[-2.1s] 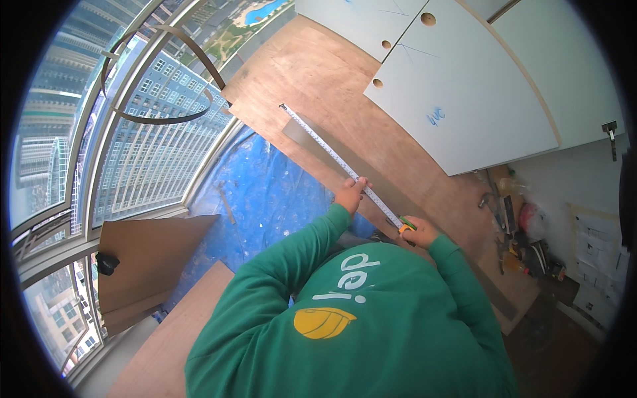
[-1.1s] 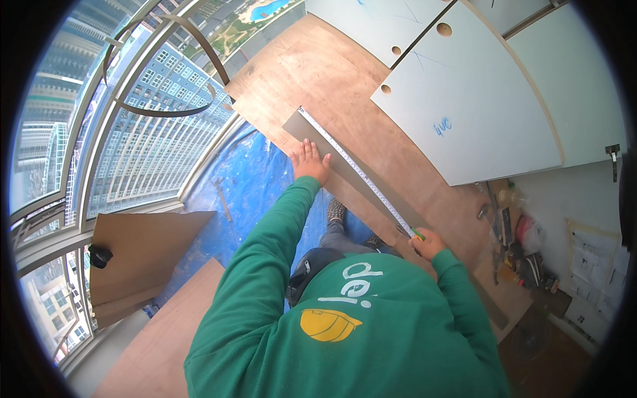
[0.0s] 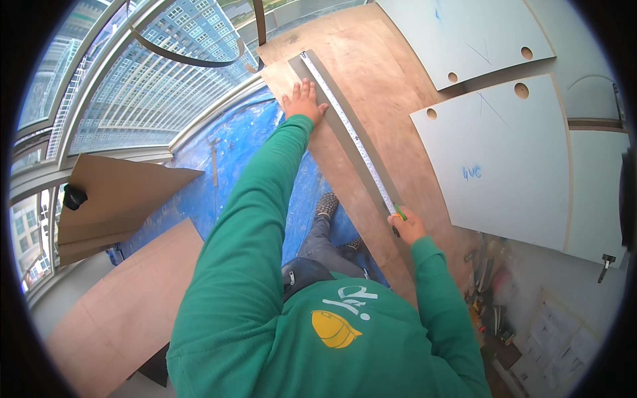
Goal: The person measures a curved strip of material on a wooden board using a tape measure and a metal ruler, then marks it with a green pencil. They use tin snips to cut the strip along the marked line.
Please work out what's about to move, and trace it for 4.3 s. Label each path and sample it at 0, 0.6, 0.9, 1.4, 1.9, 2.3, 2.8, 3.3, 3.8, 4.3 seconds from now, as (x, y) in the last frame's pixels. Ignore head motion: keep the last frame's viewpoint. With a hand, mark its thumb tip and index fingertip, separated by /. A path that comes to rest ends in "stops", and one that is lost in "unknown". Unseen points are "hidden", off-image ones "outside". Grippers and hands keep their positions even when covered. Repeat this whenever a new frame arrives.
yellow and black tape measure: (396, 218) (393, 208) (394, 208) (387, 208) (387, 207) (398, 225) (404, 246) (402, 243) (401, 241) (406, 261)
green pencil: (400, 212) (397, 205) (398, 205) (389, 204) (390, 204) (401, 223) (405, 244) (404, 242) (402, 239) (409, 259)
right hand: (390, 218)/(391, 214) (386, 210)/(386, 207) (387, 211)/(390, 207) (380, 210)/(381, 207) (379, 211)/(383, 202) (390, 228)/(398, 218) (398, 250)/(404, 236) (397, 247)/(403, 234) (394, 245)/(400, 233) (401, 264)/(407, 251)

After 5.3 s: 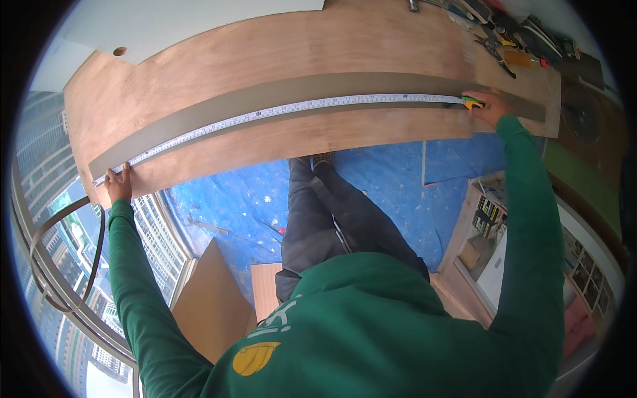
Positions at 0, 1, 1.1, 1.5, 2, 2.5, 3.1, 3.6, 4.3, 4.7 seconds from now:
yellow and black tape measure: (473, 103) (473, 104) (474, 107) (478, 109) (475, 103) (468, 104) (467, 106) (480, 110) (488, 111) (491, 112)
green pencil: (474, 99) (474, 100) (475, 103) (479, 104) (478, 97) (471, 100) (482, 98) (407, 122) (376, 109) (368, 122)
left hand: (129, 166)/(108, 168) (121, 176)/(115, 168) (115, 170)/(112, 161) (119, 173)/(104, 167) (123, 172)/(103, 170) (120, 174)/(101, 172) (117, 180)/(98, 171) (117, 174)/(97, 175) (105, 186)/(101, 174) (104, 187)/(101, 174)
right hand: (476, 112)/(466, 93) (470, 115)/(466, 94) (470, 117)/(468, 97) (477, 121)/(473, 102) (478, 113)/(473, 95) (468, 114)/(467, 92) (476, 100)/(476, 82) (406, 128)/(394, 104) (354, 105)/(349, 99) (340, 117)/(338, 108)

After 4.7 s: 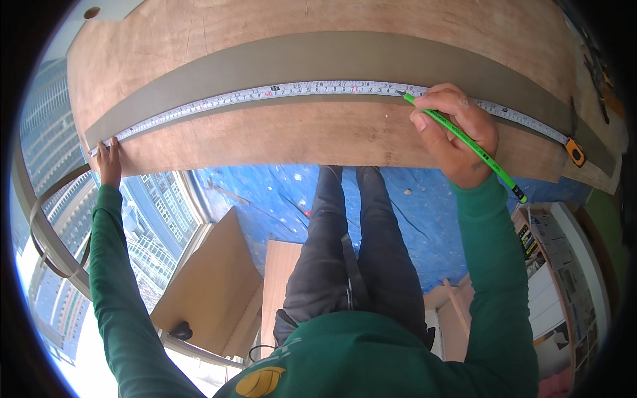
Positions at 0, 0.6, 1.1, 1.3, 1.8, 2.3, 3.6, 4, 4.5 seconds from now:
green pencil: (467, 140) (468, 152) (462, 155) stops
left hand: (112, 150)/(110, 136) (116, 139)/(102, 140) (113, 142)/(101, 141) (112, 148)/(104, 140) (113, 145)/(99, 144) unknown

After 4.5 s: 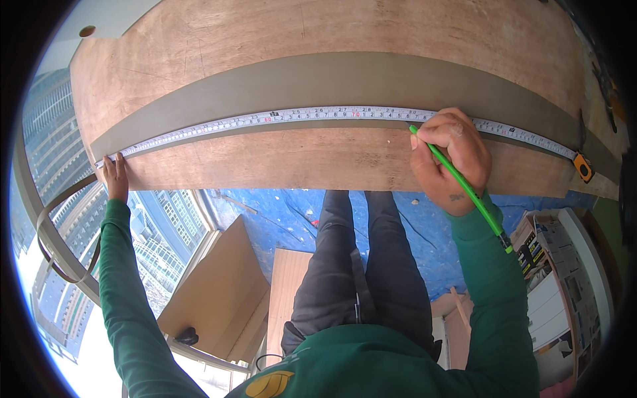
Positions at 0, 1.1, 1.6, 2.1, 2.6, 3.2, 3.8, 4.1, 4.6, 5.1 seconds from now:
green pencil: (464, 183) (463, 183) (462, 184) (462, 184) (462, 184) (462, 185) (468, 186) (479, 175) (496, 179) (575, 182)
right hand: (420, 136)/(427, 137) (420, 136)/(425, 138) (421, 136)/(424, 135) (419, 137)/(425, 135) (419, 136)/(426, 137) (422, 137)/(427, 137) (425, 136)/(431, 136) (431, 136)/(441, 134) (462, 143)/(465, 136) (573, 156)/(579, 144)

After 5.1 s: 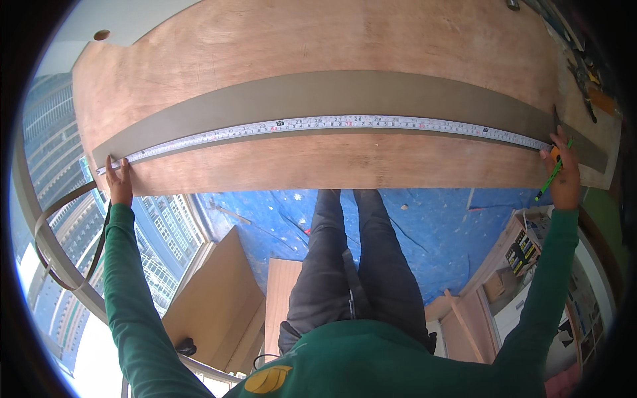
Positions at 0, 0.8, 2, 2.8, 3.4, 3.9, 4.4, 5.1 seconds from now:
yellow and black tape measure: (556, 156) (556, 162) (551, 170) (567, 144) (580, 152) (560, 135) (559, 136) (561, 146)
green pencil: (553, 173) (556, 169) (555, 157) (565, 145) (581, 148) (561, 134) (554, 143) (480, 140)
left hand: (123, 160)/(108, 156) (124, 158)/(113, 155) (122, 138)/(105, 147) (120, 135)/(107, 134) (117, 138)/(104, 139) (116, 140)/(103, 140) unknown
right hand: (549, 149)/(555, 137) (548, 154)/(552, 147) (553, 135)/(552, 134) (556, 129)/(560, 128) (570, 141)/(574, 139) (556, 126)/(559, 121) (548, 135)/(552, 120) (435, 115)/(428, 97)

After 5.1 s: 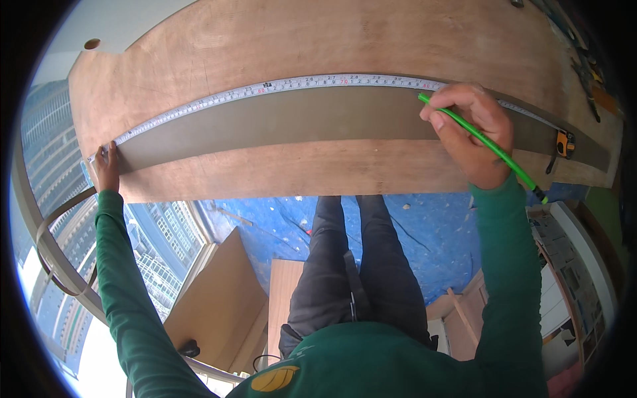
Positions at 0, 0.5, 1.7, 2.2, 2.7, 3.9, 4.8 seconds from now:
green pencil: (485, 139) (470, 122) (459, 132) stops
right hand: (437, 113)/(429, 94) (415, 104)/(417, 93) (407, 101)/(413, 97) stops

